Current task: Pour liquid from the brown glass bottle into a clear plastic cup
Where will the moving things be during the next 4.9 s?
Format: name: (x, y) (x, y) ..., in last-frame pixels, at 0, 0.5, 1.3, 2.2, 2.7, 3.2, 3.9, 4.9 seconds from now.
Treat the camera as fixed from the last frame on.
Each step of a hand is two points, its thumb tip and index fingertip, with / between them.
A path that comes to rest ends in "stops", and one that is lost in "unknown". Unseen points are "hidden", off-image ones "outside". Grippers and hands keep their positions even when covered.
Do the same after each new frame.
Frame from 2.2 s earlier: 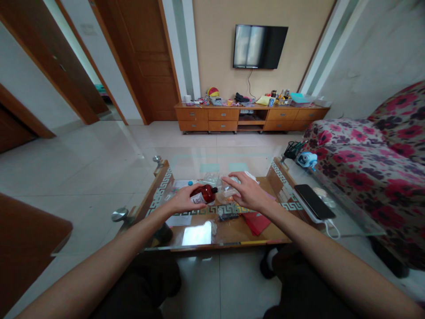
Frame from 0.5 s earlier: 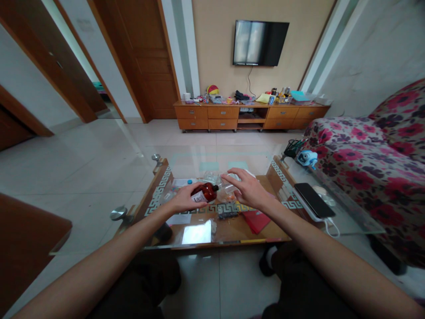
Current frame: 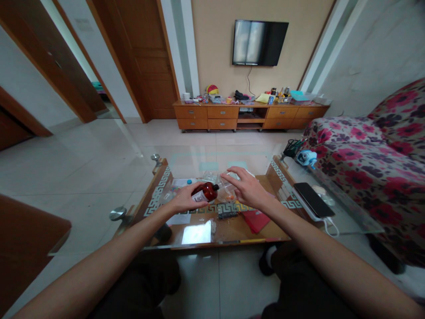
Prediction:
clear plastic cup: (228, 184) (228, 184) (228, 182) (226, 178) (224, 177) (224, 175) (219, 174) (212, 175)
left hand: (207, 204)/(208, 186) (208, 204)/(209, 186) (210, 204)/(210, 185) (211, 205)/(211, 185) (211, 205)/(211, 184) (213, 206)/(212, 183) (214, 208)/(214, 183) (202, 182)/(207, 173)
right hand: (240, 188)/(222, 175) (240, 188)/(222, 175) (241, 187)/(221, 175) (239, 187)/(218, 175) (240, 186)/(217, 175) (240, 184)/(216, 175) (235, 184)/(212, 176) (230, 181)/(201, 177)

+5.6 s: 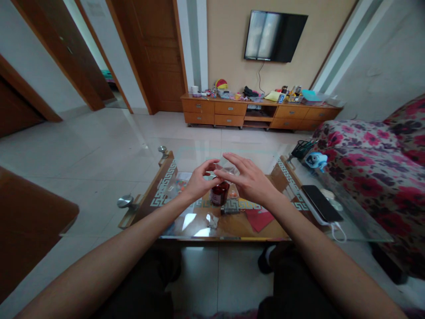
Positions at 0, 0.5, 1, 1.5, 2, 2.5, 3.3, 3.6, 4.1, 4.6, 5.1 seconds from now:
left hand: (224, 178)/(221, 162) (223, 178)/(220, 163) (223, 178)/(221, 163) (222, 179)/(220, 163) (221, 180)/(220, 163) (221, 180)/(219, 164) (220, 182)/(217, 165) stops
right hand: (238, 181)/(215, 172) (234, 174)/(234, 155) (234, 174)/(235, 155) (232, 174)/(234, 156) (231, 177)/(236, 153) (230, 182)/(233, 154) (230, 184)/(234, 153) (229, 184)/(233, 152) stops

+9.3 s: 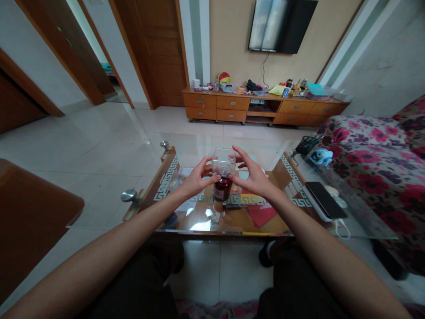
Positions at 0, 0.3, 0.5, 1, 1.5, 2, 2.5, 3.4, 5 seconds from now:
clear plastic cup: (224, 161) (225, 161) (227, 161) (239, 160) (255, 168) (247, 175) stops
left hand: (221, 178)/(219, 160) (222, 179)/(219, 160) (221, 180)/(220, 159) (224, 185)/(220, 156) (220, 189)/(221, 164) (212, 176)/(215, 164) stops
right hand: (230, 179)/(234, 147) (231, 179)/(235, 148) (232, 178)/(237, 148) (249, 158)/(246, 160) (264, 162)/(258, 168) (257, 166)/(251, 178) (257, 167)/(249, 177) (255, 167)/(252, 176) (276, 166)/(281, 149)

